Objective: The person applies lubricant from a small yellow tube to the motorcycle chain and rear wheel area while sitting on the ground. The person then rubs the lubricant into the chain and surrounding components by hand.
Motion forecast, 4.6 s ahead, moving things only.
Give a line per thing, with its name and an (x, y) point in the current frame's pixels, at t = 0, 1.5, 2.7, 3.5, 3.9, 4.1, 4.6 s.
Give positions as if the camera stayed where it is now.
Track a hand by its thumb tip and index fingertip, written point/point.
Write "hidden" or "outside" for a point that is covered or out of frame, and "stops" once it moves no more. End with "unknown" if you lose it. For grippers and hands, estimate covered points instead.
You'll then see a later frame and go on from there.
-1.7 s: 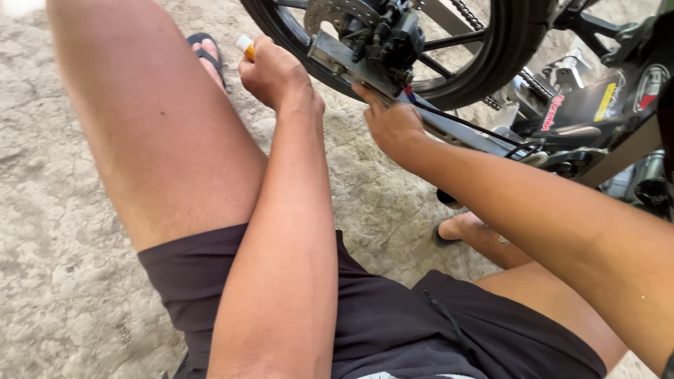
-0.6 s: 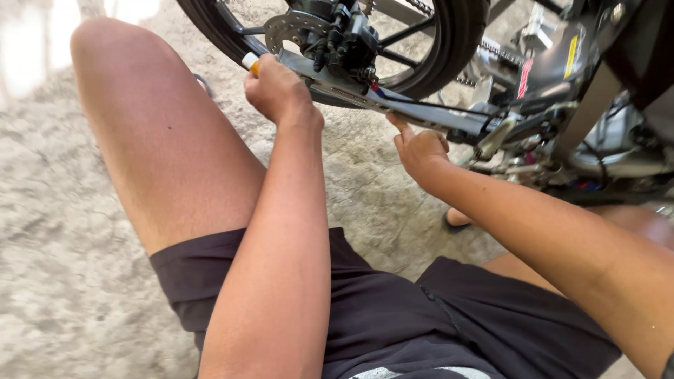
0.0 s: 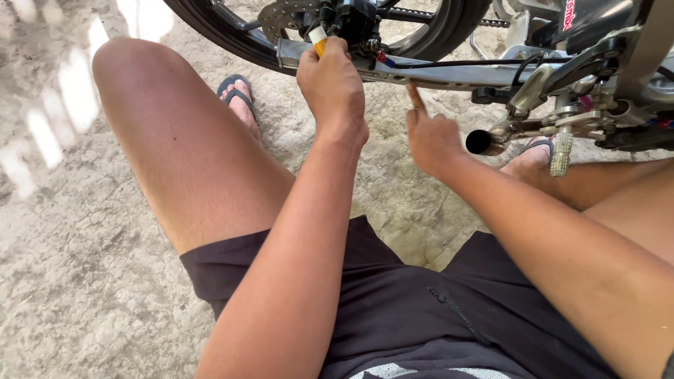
small yellow tube with white cap: (321, 47) (353, 62) (371, 67) (376, 82) (373, 80) (358, 77) (371, 77)
left hand: (337, 37)/(342, 50) (365, 68)/(368, 76) (387, 70)/(386, 76) (389, 87)/(386, 95) (383, 83)/(379, 85) (371, 78)/(371, 86) (383, 83)/(383, 87)
right hand: (418, 134)/(415, 111) (373, 101)/(395, 83) (360, 75)/(393, 72) (416, 107)/(436, 88) (370, 98)/(396, 86) (385, 102)/(403, 86) (395, 112)/(411, 92)

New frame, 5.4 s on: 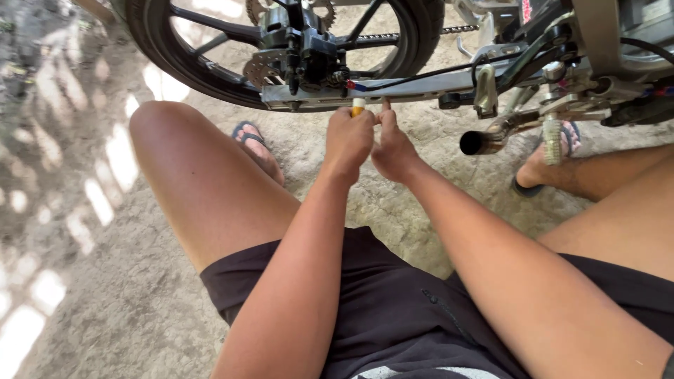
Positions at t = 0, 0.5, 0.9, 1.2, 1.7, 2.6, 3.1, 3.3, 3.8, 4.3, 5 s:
small yellow tube with white cap: (357, 112) (348, 109) (345, 107) (348, 109) (360, 113) (376, 118) stops
left hand: (367, 115)/(367, 118) (360, 110)/(364, 114) (357, 108)/(361, 112) (359, 109)/(362, 115) (372, 116)/(373, 119) (388, 121)/(388, 125) (391, 122)/(391, 126) (390, 124)/(389, 127) stops
right hand: (366, 141)/(379, 117) (407, 142)/(408, 108) (408, 139)/(413, 103) (430, 141)/(452, 95) (460, 133)/(474, 106) (465, 115)/(509, 90) (465, 112)/(474, 115) (472, 103)/(492, 106) (477, 119)/(514, 84) (458, 109)/(481, 95) (502, 82)/(500, 83)

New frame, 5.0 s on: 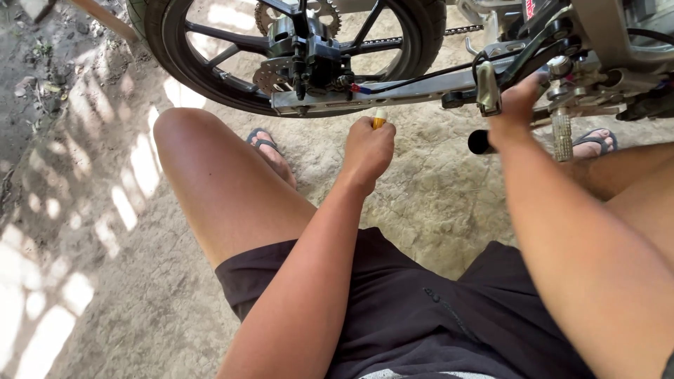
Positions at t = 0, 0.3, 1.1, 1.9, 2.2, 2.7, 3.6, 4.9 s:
small yellow tube with white cap: (378, 123) (381, 123) (377, 121) (360, 119) (354, 119) (346, 117) (320, 110) (324, 106)
left hand: (390, 128)/(389, 132) (393, 127)/(392, 132) (389, 124)/(389, 129) (369, 121)/(371, 126) (364, 120)/(367, 127) (357, 119)/(362, 128) (332, 111)/(339, 110) (336, 107)/(341, 108)
right hand: (503, 82)/(501, 83) (474, 96)/(478, 96) (432, 130)/(435, 121) (401, 143)/(406, 105) (410, 152)/(412, 117) (399, 153)/(414, 111) (380, 146)/(368, 137) (443, 144)/(423, 117)

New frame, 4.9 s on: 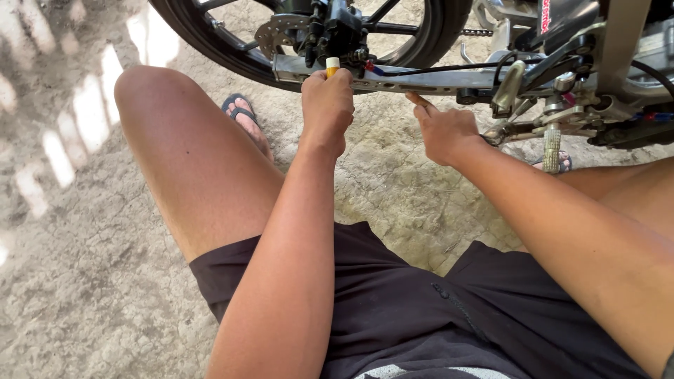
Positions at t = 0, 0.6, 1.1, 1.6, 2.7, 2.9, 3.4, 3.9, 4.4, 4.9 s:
small yellow tube with white cap: (332, 73) (343, 73) (344, 73) (346, 76) (368, 90) (370, 95) (372, 97) (367, 99) stops
left hand: (345, 75)/(349, 78) (356, 75)/(360, 79) (356, 75)/(359, 76) (358, 78)/(361, 80) (380, 94)/(380, 98) (381, 99)/(384, 111) (381, 103)/(383, 111) (377, 102)/(377, 109) (369, 104)/(371, 109) (373, 102)/(372, 104)
right hand: (438, 136)/(422, 107) (466, 130)/(444, 114) (479, 132)/(453, 107) (497, 93)/(457, 93) (481, 130)/(453, 95) (484, 140)/(455, 105) (466, 141)/(437, 108) (423, 138)/(413, 92) (415, 134)/(411, 88) (436, 146)/(427, 101)

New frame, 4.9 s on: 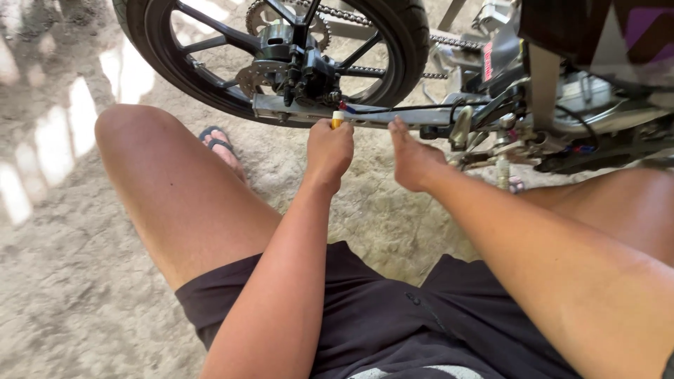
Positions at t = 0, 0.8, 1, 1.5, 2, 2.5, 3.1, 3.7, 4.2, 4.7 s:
small yellow tube with white cap: (337, 123) (324, 129) (319, 129) (313, 126) (304, 121) (301, 123) (306, 119) (298, 124) (277, 127) (259, 130)
left hand: (347, 127)/(346, 128) (335, 132)/(336, 136) (330, 131)/(331, 135) (323, 128)/(322, 129) (312, 123)/(314, 126) (311, 122)/(311, 123) (316, 121)/(320, 126) (306, 124)/(310, 127) (286, 126)/(291, 128) (268, 130)/(273, 130)
right hand: (407, 166)/(397, 124) (398, 149)/(388, 108) (401, 148)/(389, 108) (396, 149)/(382, 104) (396, 155)/(394, 105) (410, 154)/(404, 100) (380, 149)/(371, 104) (379, 151)/(355, 112) (360, 147)/(331, 111) (320, 134)/(288, 98)

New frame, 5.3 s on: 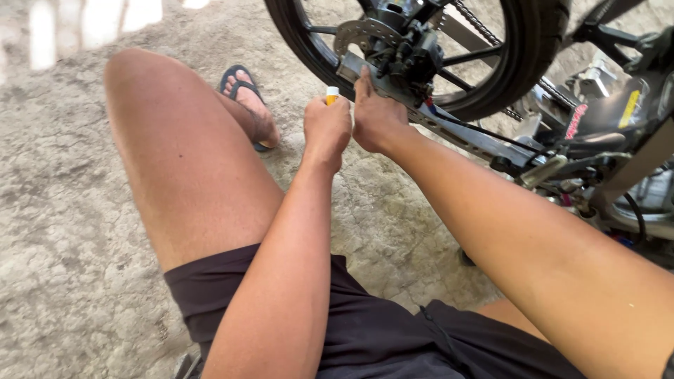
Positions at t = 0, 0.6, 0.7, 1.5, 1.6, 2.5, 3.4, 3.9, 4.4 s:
small yellow tube with white cap: (332, 100) (332, 96) (335, 98) (338, 98) (341, 96) (543, 216) (626, 299) (623, 314) (598, 301)
left hand: (341, 104)/(346, 109) (341, 99)/(345, 102) (346, 99)/(347, 102) (348, 101)/(348, 102) (352, 100)/(352, 99) (568, 237)/(546, 227) (673, 303)/(632, 313) (669, 311)/(627, 317) (429, 314)/(427, 309)
right hand: (364, 125)/(370, 69) (358, 108)/(372, 52) (358, 97)/(372, 40) (370, 123)/(368, 74) (362, 115)/(368, 81) (601, 179)/(623, 173) outside (668, 312)/outside (640, 310)/(667, 302)

